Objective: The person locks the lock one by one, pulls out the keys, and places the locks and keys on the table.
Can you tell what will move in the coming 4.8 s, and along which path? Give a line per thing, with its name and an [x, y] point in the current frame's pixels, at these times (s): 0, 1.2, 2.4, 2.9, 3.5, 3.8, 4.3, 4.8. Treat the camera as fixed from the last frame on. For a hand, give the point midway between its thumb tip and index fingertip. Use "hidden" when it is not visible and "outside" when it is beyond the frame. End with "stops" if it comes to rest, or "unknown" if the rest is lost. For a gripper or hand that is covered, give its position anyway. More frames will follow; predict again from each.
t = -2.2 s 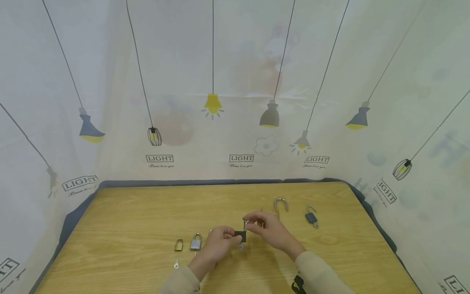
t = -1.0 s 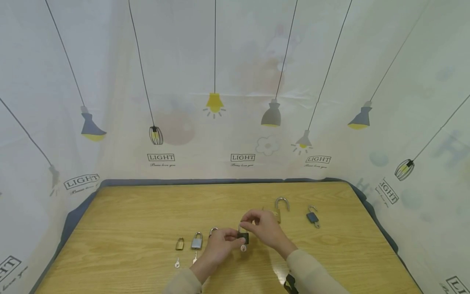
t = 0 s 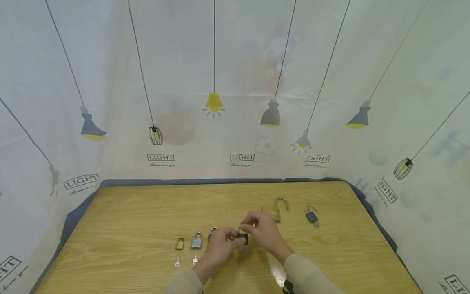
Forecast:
right hand: [242, 222] [241, 223] [244, 237] [241, 237] stops

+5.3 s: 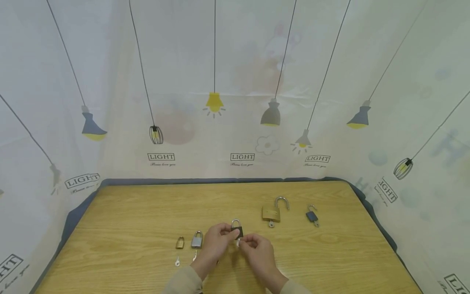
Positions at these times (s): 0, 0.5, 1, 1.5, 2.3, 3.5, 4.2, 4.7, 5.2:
small black padlock: [237, 232] [235, 228] [232, 224] [232, 226] [234, 237] [233, 240] stops
small silver key: [239, 242] [238, 246] [238, 246] [243, 245] [246, 243] [244, 244] [243, 246] [235, 253] [233, 255]
left hand: [238, 227] [236, 223] [233, 220] [232, 222] [235, 233] [232, 238] [229, 231] [218, 231] [215, 233]
right hand: [240, 236] [239, 242] [240, 244] [244, 243] [248, 240] [247, 244] [243, 245] [236, 251] [236, 253]

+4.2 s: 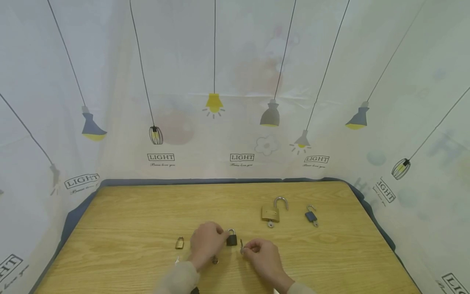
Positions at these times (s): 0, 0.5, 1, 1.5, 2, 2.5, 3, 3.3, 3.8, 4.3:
small silver key: [242, 246] [234, 253] [232, 255] stops
left hand: [228, 231] [217, 231] [215, 233] [215, 235] [214, 235] [215, 235] [222, 231] [234, 225] [243, 224] [255, 216]
right hand: [243, 245] [236, 251] [235, 252] [235, 253] [235, 253] [238, 252] [248, 249] [257, 246] [273, 224] [281, 215]

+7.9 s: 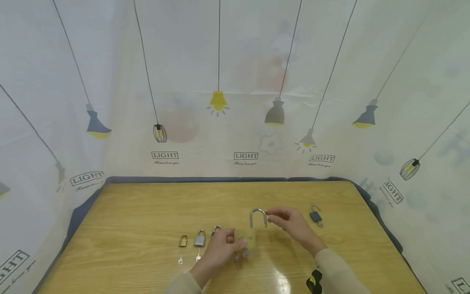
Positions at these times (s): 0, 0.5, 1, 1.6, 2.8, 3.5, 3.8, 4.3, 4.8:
large brass padlock: [245, 238] [247, 240] [249, 241] [252, 241] [252, 243] stops
round-headed silver key: [246, 252] [247, 255] [249, 255] [252, 257] [254, 260] stops
left hand: [245, 233] [246, 234] [249, 235] [251, 236] [252, 242] [255, 243] [257, 239] [257, 239] [256, 243]
right hand: [267, 211] [264, 209] [258, 209] [250, 211] [249, 213] [252, 214] [252, 213] [253, 214] [254, 219]

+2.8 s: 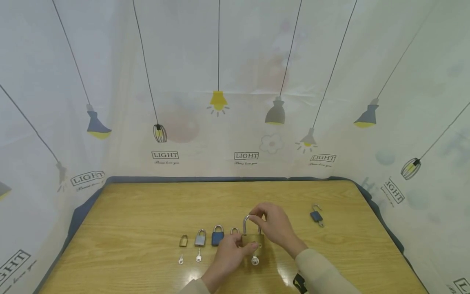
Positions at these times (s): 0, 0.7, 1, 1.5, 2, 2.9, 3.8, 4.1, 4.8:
left hand: [252, 242] [255, 243] [257, 239] [257, 239] [256, 243] [256, 240] [257, 240] [258, 236] [252, 228]
right hand: [249, 213] [252, 214] [253, 213] [253, 214] [254, 219] [255, 219] [256, 219] [255, 217] [265, 237]

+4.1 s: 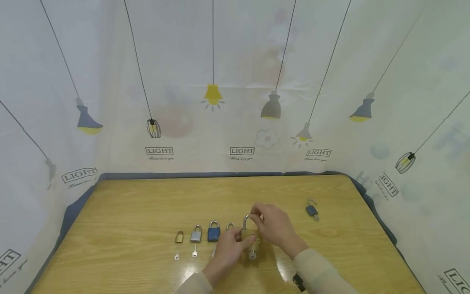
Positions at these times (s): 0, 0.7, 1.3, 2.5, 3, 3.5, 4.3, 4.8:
large brass padlock: [250, 237] [247, 233] [245, 229] [247, 230] [246, 230] [245, 228] [250, 227] [250, 226]
round-headed silver key: [253, 254] [248, 248] [248, 245] [248, 245] [247, 245] [245, 243] [250, 243] [250, 242]
left hand: [254, 232] [248, 224] [247, 222] [245, 223] [244, 222] [242, 220] [247, 218] [247, 218]
right hand: [251, 213] [261, 232] [248, 245] [247, 239] [246, 239] [245, 238] [249, 237] [249, 236]

